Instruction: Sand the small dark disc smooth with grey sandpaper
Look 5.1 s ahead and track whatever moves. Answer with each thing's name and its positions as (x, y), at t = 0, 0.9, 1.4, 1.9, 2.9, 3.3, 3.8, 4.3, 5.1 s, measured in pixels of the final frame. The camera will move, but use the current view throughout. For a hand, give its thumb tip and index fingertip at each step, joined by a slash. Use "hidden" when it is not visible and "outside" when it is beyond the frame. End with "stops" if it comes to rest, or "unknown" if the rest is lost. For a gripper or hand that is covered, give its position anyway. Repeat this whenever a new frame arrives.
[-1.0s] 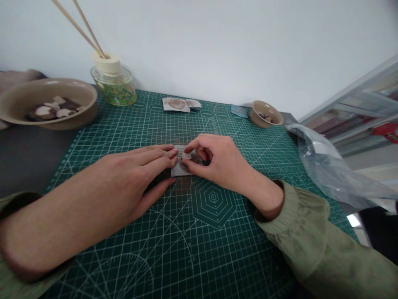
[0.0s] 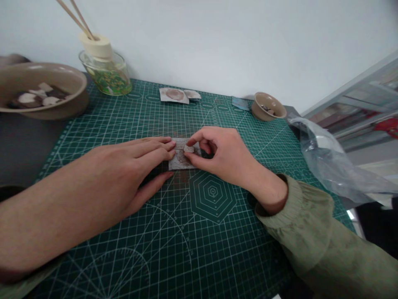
small dark disc: (188, 150) (184, 159) (190, 150) (186, 156) (177, 159) (178, 164) (164, 145) (158, 128) (168, 137)
dust-stained grey sandpaper: (182, 155) (182, 155) (182, 155) (182, 155) (182, 155) (182, 155) (182, 155) (191, 113) (149, 73)
left hand: (167, 172)/(182, 152) (167, 171)/(184, 155) (165, 174)/(185, 155) (152, 182)/(178, 154) (171, 162)/(176, 152) (168, 164)/(170, 160) (161, 147)/(158, 145) (157, 133)/(152, 126) (164, 144)/(161, 131)
right hand: (185, 155)/(186, 153) (183, 158)/(184, 156) (184, 156)/(186, 154) (184, 156)/(185, 155) (167, 185)/(176, 151) (170, 183)/(174, 156) (187, 173)/(188, 149) (200, 106)/(205, 133) (200, 96)/(204, 82)

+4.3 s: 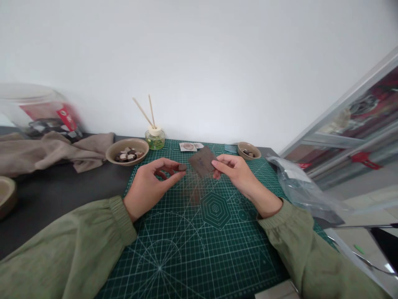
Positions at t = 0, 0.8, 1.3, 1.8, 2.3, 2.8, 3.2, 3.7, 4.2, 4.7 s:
small dark disc: (182, 168) (187, 173) (188, 175) (190, 177) (190, 177) (190, 175) (190, 179) (189, 185) (187, 191) (189, 189)
dust-stained grey sandpaper: (203, 162) (192, 150) stops
grey sandpaper with blue backing: (230, 148) (230, 148) (230, 148) (221, 145) (215, 140) (207, 132) (194, 174) (191, 181) (189, 180) (201, 176)
left hand: (184, 171)/(179, 167) (186, 177)/(183, 169) (188, 179)/(184, 174) (188, 180)/(185, 174) (188, 181)/(185, 173) (188, 181)/(186, 172) (196, 192)/(194, 163) (187, 173)/(188, 169) (187, 173)/(185, 167) (191, 194)/(188, 187)
right hand: (207, 158)/(210, 170) (205, 147)/(207, 138) (222, 154)/(225, 147) (213, 150)/(217, 145) unknown

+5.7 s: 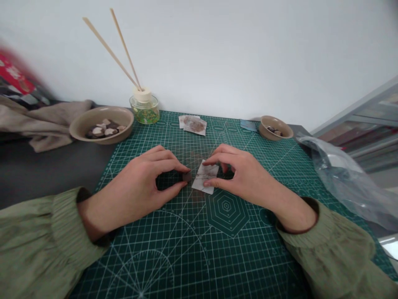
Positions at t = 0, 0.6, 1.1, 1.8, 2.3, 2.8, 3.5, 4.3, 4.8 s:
small dark disc: (187, 177) (187, 177) (187, 177) (188, 178) (189, 190) (189, 194) (185, 182) (189, 181) (193, 187)
grey sandpaper with blue backing: (205, 177) (212, 164) (203, 171) (210, 168) (212, 167) (212, 167) (211, 169) (213, 168) (206, 182)
left hand: (186, 181)/(190, 176) (190, 183)/(193, 165) (184, 170)/(191, 177) (188, 179)/(186, 179) (191, 190)/(192, 191) (189, 196)/(196, 192) (185, 182)/(190, 180) (187, 184)/(194, 179) (189, 190)/(191, 188)
right hand: (202, 181)/(203, 169) (206, 169)/(205, 168) (200, 163)/(195, 157) (196, 174)/(201, 168) (198, 172)/(206, 165) (198, 170)/(207, 166) (196, 172)/(205, 169) (199, 171)/(201, 164) (180, 190)/(200, 187)

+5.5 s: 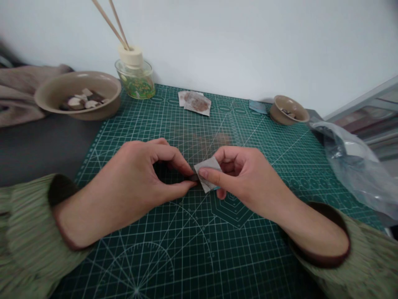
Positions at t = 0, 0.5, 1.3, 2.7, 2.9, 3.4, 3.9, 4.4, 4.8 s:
grey sandpaper with blue backing: (208, 174) (209, 178) (208, 178) (212, 182) (210, 180) (210, 184) (209, 185) (211, 184) (209, 181)
right hand: (182, 185)/(208, 177) (179, 184)/(211, 182) (176, 184)/(212, 185) (178, 179)/(214, 186) stops

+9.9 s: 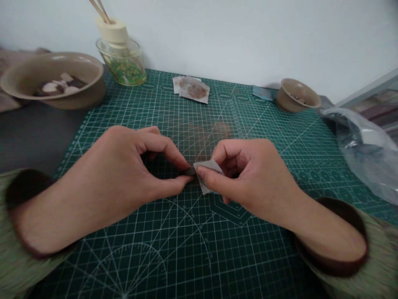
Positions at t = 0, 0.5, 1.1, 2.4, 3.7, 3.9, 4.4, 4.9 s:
grey sandpaper with blue backing: (208, 176) (207, 171) (207, 176) (215, 166) (203, 176) (201, 175) (208, 170) (204, 176)
left hand: (186, 175)/(180, 175) (183, 167)/(180, 171) (188, 172)/(182, 172) (180, 173)/(187, 177) (180, 174)/(186, 175) (177, 175)/(184, 176) (178, 175)/(187, 175) (182, 175)/(183, 177)
right hand: (174, 181)/(213, 182) (177, 180)/(214, 180) (179, 180)/(213, 179) (175, 178)/(222, 177) (165, 186)/(209, 181) (164, 185)/(208, 180) (168, 175)/(215, 178) (166, 177)/(211, 182)

